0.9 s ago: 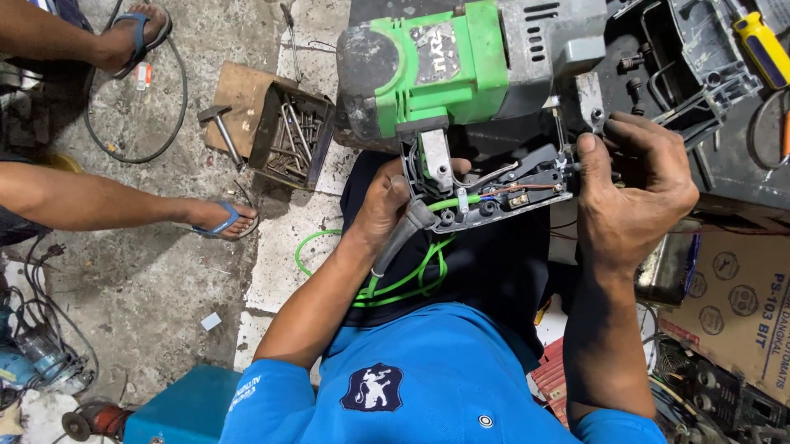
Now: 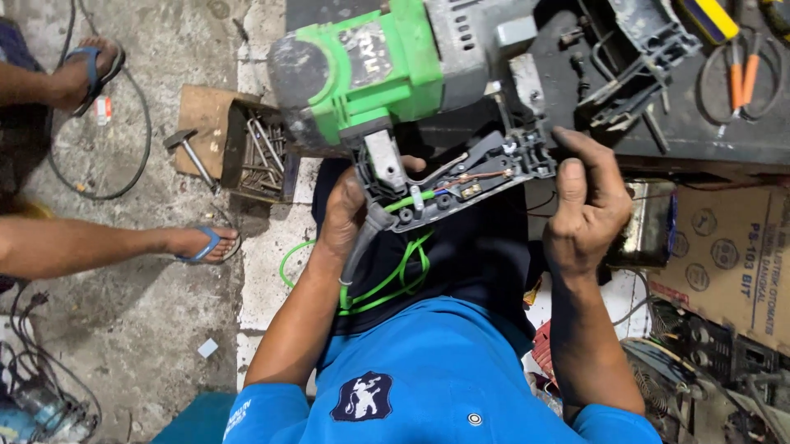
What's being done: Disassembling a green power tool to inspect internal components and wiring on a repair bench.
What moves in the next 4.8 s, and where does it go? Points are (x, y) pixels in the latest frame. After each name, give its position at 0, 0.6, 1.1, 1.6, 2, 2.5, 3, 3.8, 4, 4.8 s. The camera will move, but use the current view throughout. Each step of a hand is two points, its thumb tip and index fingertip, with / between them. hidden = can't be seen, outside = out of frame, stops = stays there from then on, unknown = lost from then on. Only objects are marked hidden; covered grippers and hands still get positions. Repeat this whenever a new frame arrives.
green and grey power tool with open handle and green cord: (413, 96) (409, 90) (407, 87) (407, 94) (415, 87) (413, 86) (413, 87) (413, 85) (411, 87) (387, 109)
left hand: (352, 182)/(404, 159) (347, 162)/(412, 152) (345, 162)/(403, 151) (344, 163)/(400, 156) (353, 171)/(408, 151) (348, 175)/(409, 150) (346, 172)/(404, 149) (360, 165)/(390, 143) (359, 166)/(377, 132) (362, 164)/(386, 140)
right hand: (575, 154)/(560, 135) (565, 160)/(554, 140) (561, 159)/(552, 129) (552, 167)/(546, 141) (547, 172)/(544, 137) (549, 171)/(543, 140) (551, 172)/(547, 137) (541, 174)/(541, 140) (537, 177)/(537, 142) (361, 210)/(378, 190)

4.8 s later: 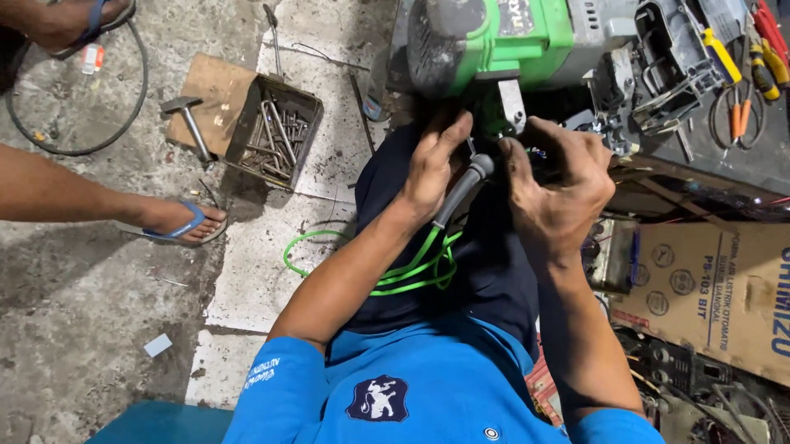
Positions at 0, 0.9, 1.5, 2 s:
green and grey power tool with open handle and green cord: (525, 62) (503, 55) (501, 48) (500, 48)
left hand: (458, 124)/(469, 113) (472, 110)/(477, 89) stops
right hand: (508, 139)/(531, 120) (494, 130)/(516, 124) stops

